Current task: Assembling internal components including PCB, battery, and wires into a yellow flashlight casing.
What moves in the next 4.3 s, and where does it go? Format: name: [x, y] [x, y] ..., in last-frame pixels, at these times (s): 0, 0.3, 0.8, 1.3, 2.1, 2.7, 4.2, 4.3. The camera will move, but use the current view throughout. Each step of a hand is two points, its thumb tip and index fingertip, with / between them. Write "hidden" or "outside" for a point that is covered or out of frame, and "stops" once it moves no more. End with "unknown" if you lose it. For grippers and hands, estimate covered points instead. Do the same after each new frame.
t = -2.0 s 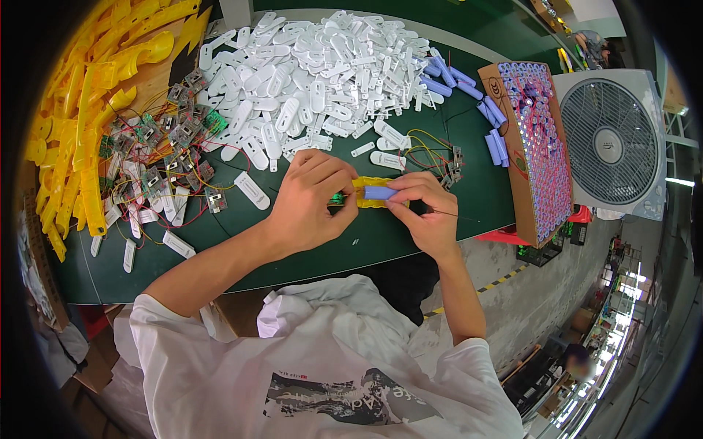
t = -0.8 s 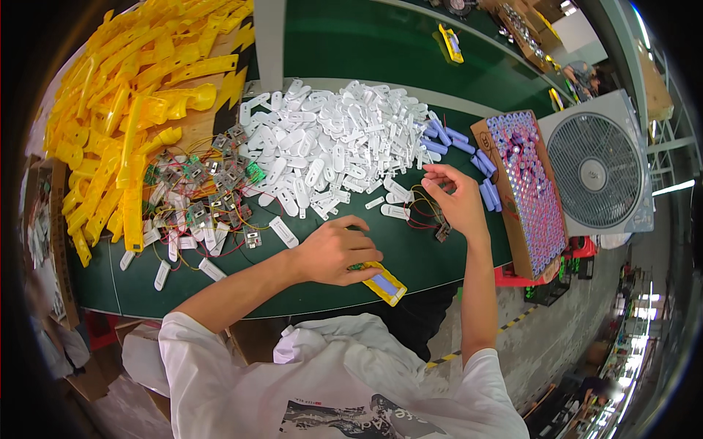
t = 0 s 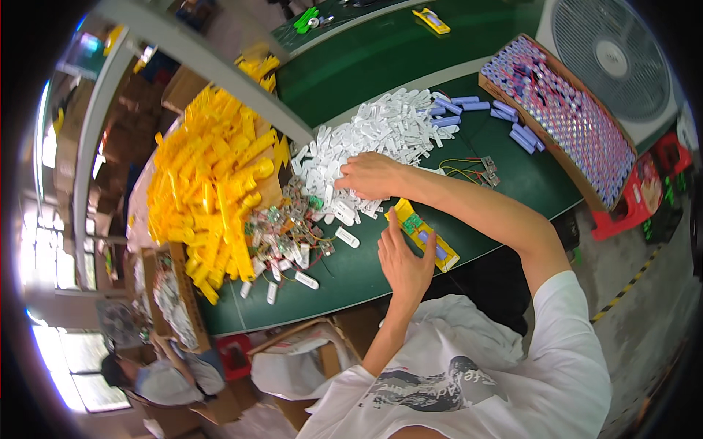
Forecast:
yellow flashlight casing: [425, 235] [420, 236] [414, 222] [434, 222] [442, 222] [432, 219] stops
purple cylindrical battery: [433, 246] [420, 245] [416, 242] [437, 246] [443, 244] [435, 240] stops
green circuit board with wires: [412, 224] [417, 215] [411, 206] [434, 209] [444, 209] [431, 206] stops
small white plastic switch cover: hidden hidden [412, 173] hidden hidden [460, 230] [443, 207] [443, 206]
left hand: [430, 238]/[391, 212] [421, 230]/[399, 205] [421, 212]/[418, 198] [441, 206]/[441, 201] [440, 204]/[446, 204] [429, 202]/[436, 201] stops
right hand: [356, 190]/[351, 187] [353, 189]/[346, 181] [416, 168]/[410, 162] [447, 207]/[442, 196] [459, 211]/[458, 202] [459, 236]/[465, 226] [438, 218]/[440, 197] [439, 217]/[441, 196]

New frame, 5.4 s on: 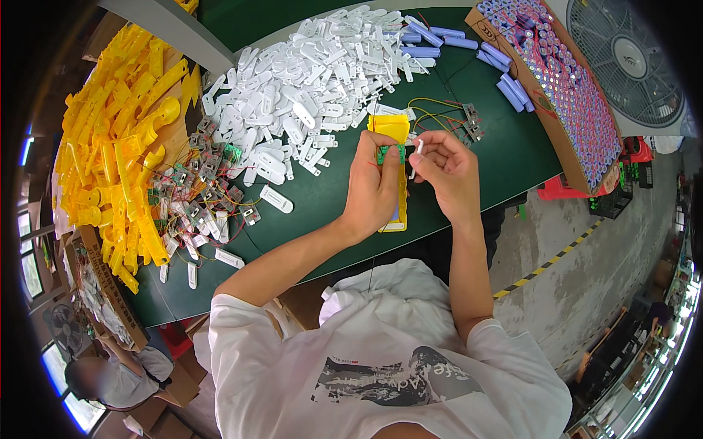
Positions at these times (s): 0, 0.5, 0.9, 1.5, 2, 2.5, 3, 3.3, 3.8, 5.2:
yellow flashlight casing: [392, 173] [390, 174] [391, 176] [394, 175] [394, 176] [393, 176] [391, 176] [390, 174] [389, 175] outside
purple cylindrical battery: [395, 204] [393, 204] [391, 207] [394, 204] [394, 207] [395, 208] [394, 209] [394, 208] [394, 208] outside
small white plastic switch cover: [416, 158] [412, 167] [409, 170] [431, 174] [424, 168] [409, 159] [407, 157] [405, 155] [404, 158] hidden
left hand: [393, 150]/[391, 150] [393, 151]/[390, 150] [393, 152]/[392, 151] [397, 151]/[397, 148] [397, 152]/[397, 152] [395, 152]/[395, 153] [392, 154]/[392, 152] [391, 152]/[392, 151] [391, 154]/[392, 151] outside
right hand: [409, 159]/[411, 142] [415, 166]/[416, 157] [412, 169]/[416, 168] [427, 177]/[421, 169] [411, 177]/[411, 171] [405, 178]/[406, 143] [407, 172]/[407, 141] [405, 169]/[405, 142] [406, 173]/[406, 142] [374, 216]/[369, 208]

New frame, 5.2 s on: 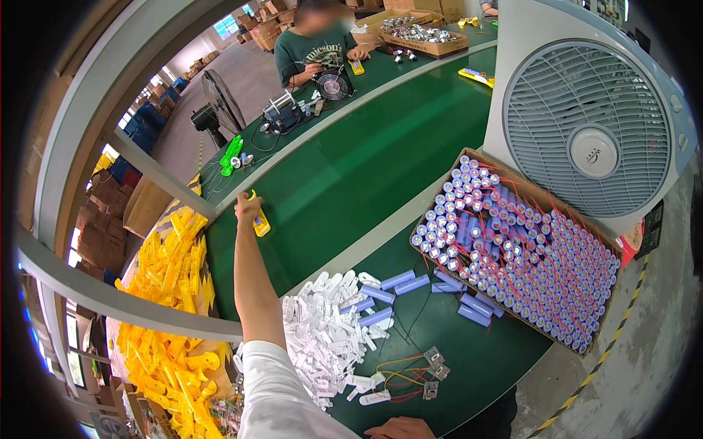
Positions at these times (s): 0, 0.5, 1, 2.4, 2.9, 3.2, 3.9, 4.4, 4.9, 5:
circuit board wired to a white module: [431, 390] [431, 390] [431, 390] [346, 425] [351, 437] outside outside outside outside outside
yellow flashlight casing: hidden hidden hidden hidden hidden hidden [166, 385] [177, 383] [279, 394] [289, 395]
yellow flashlight casing: hidden hidden hidden hidden hidden hidden hidden hidden [247, 367] [277, 364]
left hand: [262, 198]/[247, 194] [364, 327]/[365, 296] [400, 367]/[398, 365] [354, 434]/[342, 416] [365, 427]/[351, 415] outside [188, 397]/[182, 395] [183, 399]/[178, 397] [263, 412]/[248, 402] [269, 405]/[253, 395]
right hand: [374, 438]/[370, 433] [375, 429]/[371, 424] [381, 430]/[378, 425] [428, 405]/[418, 405] outside [432, 416]/[434, 400] outside [387, 433]/[385, 413] [402, 428]/[401, 417] [414, 424]/[412, 412]

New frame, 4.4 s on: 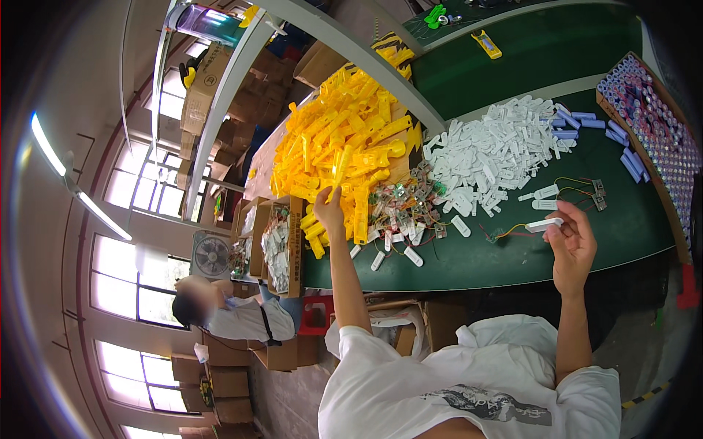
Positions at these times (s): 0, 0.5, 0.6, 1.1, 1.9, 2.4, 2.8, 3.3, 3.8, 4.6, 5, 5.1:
circuit board wired to a white module: [493, 238] [534, 242] [541, 245] [533, 268] [545, 274] [571, 247] hidden hidden hidden hidden [479, 134] [478, 146]
yellow flashlight casing: [338, 173] [463, 171] [469, 178] [490, 200] [515, 222] [512, 211] [480, 152] [485, 137] [447, 91] [427, 114] [344, 139] [342, 135]
yellow flashlight casing: hidden [440, 145] [468, 152] [498, 175] stops
left hand: [337, 189]/[330, 190] [438, 187]/[431, 170] [445, 183]/[437, 166] [452, 193]/[438, 185] [494, 241]/[491, 221] [478, 231]/[498, 212] [424, 175]/[438, 154] [427, 156]/[432, 146] [352, 120]/[385, 83] [449, 101]/[448, 84] [360, 120]/[354, 105] [355, 116]/[349, 104]
right hand: [552, 226]/[558, 201] [565, 226]/[568, 213] [576, 224]/[577, 212] [529, 221]/[531, 207] [548, 220]/[555, 197] [548, 205]/[546, 175] [534, 173]/[522, 114] [533, 151]/[503, 69] [496, 111]/[486, 101] [496, 118]/[472, 86] [468, 162]/[448, 120] [476, 170]/[456, 139]

